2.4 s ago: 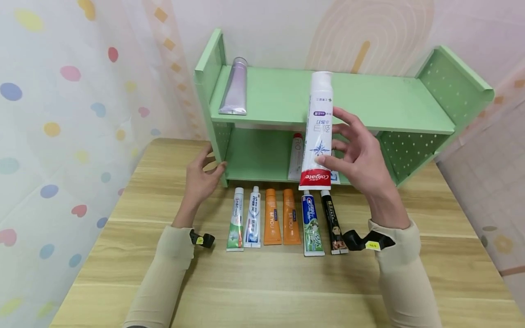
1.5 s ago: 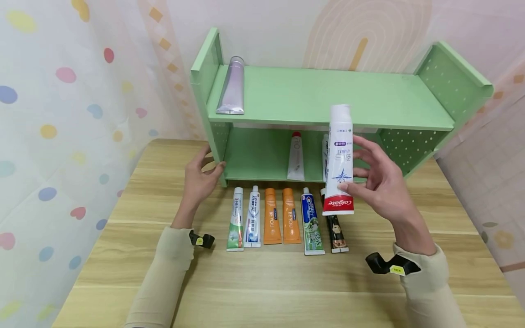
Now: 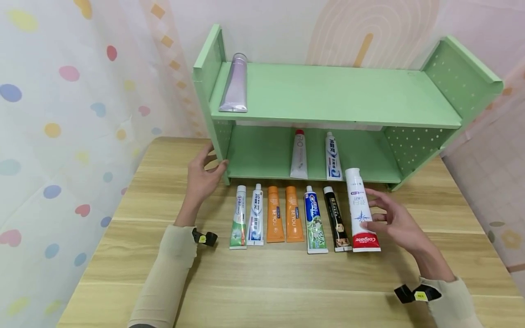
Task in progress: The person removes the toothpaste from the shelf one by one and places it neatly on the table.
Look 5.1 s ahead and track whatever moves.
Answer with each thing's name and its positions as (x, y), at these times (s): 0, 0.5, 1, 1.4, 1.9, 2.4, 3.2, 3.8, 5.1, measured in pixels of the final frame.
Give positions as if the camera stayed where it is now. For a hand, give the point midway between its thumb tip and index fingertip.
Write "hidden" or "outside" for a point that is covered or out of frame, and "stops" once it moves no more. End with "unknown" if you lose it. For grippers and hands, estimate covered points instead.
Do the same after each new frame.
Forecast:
white and red Colgate toothpaste tube: (360, 211) (360, 222) (360, 226) (359, 228) (363, 235) stops
right hand: (348, 207) (348, 216) (347, 223) (349, 223) (348, 211) (337, 190) (316, 156) (287, 143) (233, 116)

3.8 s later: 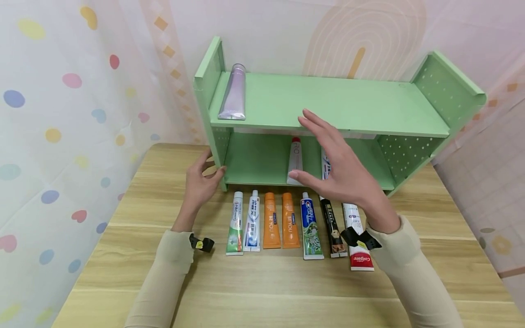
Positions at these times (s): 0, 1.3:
right hand: (284, 149) (232, 123)

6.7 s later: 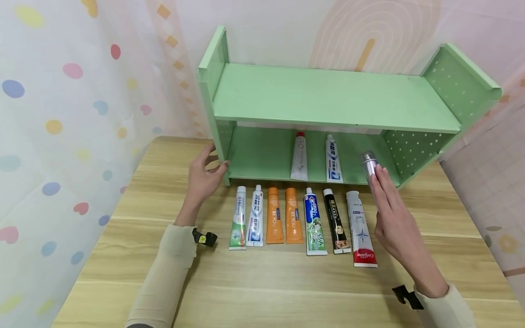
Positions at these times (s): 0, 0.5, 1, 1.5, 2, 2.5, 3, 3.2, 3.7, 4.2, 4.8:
shiny lilac toothpaste tube: (373, 173) (382, 188) (381, 202) (377, 214) (379, 224) (381, 227) stops
right hand: (365, 191) (373, 202) (372, 213) (369, 220) (365, 228) (366, 236) (364, 226) (362, 218) (357, 198) (349, 181) (334, 166)

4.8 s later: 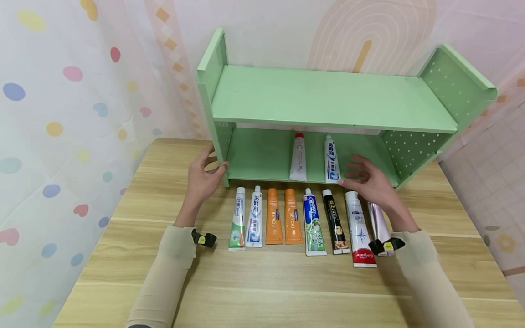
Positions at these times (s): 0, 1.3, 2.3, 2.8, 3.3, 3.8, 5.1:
white and blue toothpaste tube: (331, 159) (331, 161) (336, 164) (340, 169) (349, 175) (360, 181) (392, 210)
right hand: (332, 167) (319, 161) (323, 163) (328, 168) (337, 174) (349, 180) (379, 209)

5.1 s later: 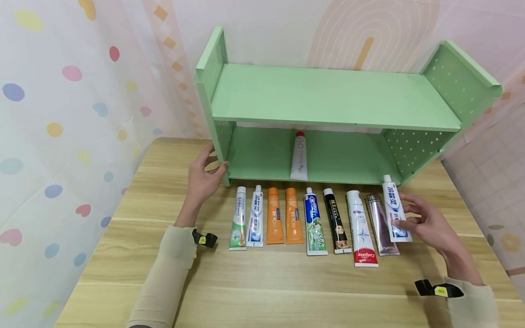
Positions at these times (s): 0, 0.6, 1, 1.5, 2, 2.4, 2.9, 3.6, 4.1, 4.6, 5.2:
white and blue toothpaste tube: (395, 210) (402, 224) (404, 228) (404, 228) (401, 222) stops
right hand: (380, 208) (388, 222) (389, 227) (391, 228) (391, 219) (381, 209) (370, 196) (348, 181) (333, 176) (320, 167) (306, 156)

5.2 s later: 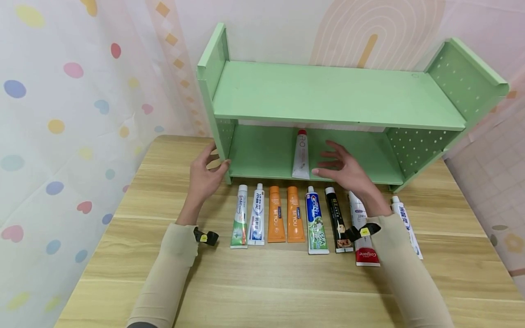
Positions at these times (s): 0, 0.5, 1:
right hand: (308, 155) (299, 151) (293, 152)

